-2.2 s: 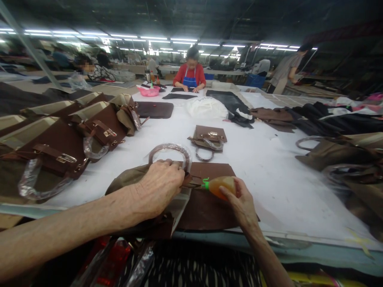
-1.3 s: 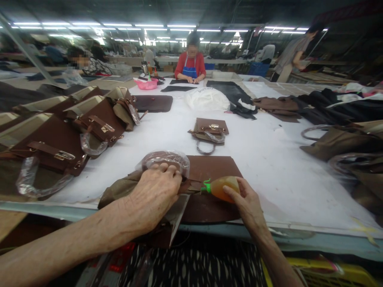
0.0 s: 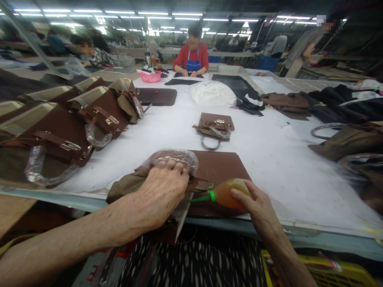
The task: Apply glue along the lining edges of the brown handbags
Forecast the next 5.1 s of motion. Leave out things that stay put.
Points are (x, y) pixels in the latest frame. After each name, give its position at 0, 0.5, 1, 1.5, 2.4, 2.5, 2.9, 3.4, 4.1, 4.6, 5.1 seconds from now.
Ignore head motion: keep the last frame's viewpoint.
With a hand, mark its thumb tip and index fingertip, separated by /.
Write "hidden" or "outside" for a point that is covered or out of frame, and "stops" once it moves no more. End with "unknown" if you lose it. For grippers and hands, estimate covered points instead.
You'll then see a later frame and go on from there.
amber glue bottle with green nozzle: (230, 195) (230, 205) (232, 209) (230, 207) (236, 199) (236, 202) (232, 224) (236, 228) (236, 237) (235, 241) (242, 242)
right hand: (233, 188)/(231, 184) (233, 200)/(230, 194) (234, 206)/(235, 195) (232, 204)/(234, 194) (239, 197)/(242, 191) (238, 198)/(240, 193) (236, 219)/(234, 208) (241, 223)/(234, 210) (240, 229)/(232, 219) (238, 234)/(236, 221) (242, 244)/(253, 221)

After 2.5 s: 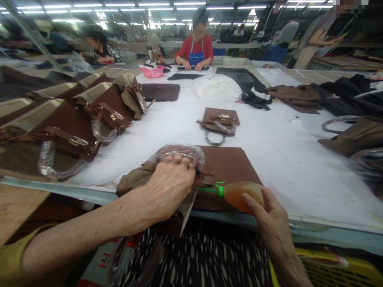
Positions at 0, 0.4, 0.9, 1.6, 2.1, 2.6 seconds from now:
amber glue bottle with green nozzle: (242, 196) (239, 217) (242, 221) (242, 230) (242, 233) (249, 234)
right hand: (245, 192)/(247, 187) (243, 212)/(240, 202) (247, 216)/(240, 204) (247, 222)/(237, 212) (245, 227)/(242, 215) (250, 236)/(260, 215)

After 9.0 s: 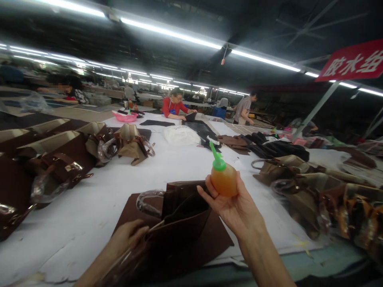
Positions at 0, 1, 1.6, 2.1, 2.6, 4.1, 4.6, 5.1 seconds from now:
amber glue bottle with green nozzle: (224, 179) (223, 186) (216, 188) (211, 197) (214, 197) (228, 207) (227, 206) (230, 215)
brown and olive handbag: (177, 223) (172, 224) (165, 224) (167, 221) (170, 218) (137, 260) hidden hidden
left hand: (150, 229)/(150, 237) (160, 205)/(160, 210) (135, 227)/(163, 228) (173, 206)/(159, 189) (171, 199)/(176, 194) (158, 211)/(164, 213) unknown
right hand: (233, 172)/(223, 169) (233, 176)/(222, 173) (224, 176)/(217, 174) (221, 182)/(209, 180) (225, 182)/(210, 181) (228, 208)/(233, 192) (227, 208)/(233, 191) (229, 218)/(236, 198)

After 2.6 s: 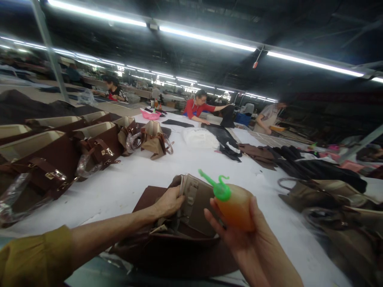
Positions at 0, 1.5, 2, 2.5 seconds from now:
amber glue bottle with green nozzle: (235, 206) (248, 222) (248, 221) (250, 231)
brown and olive handbag: (183, 217) (149, 247) hidden hidden
left hand: (185, 198)/(190, 195) (172, 206)/(178, 210) unknown
right hand: (250, 194)/(231, 189) (249, 223)/(256, 207) (248, 222)/(256, 205) (249, 234)/(259, 215)

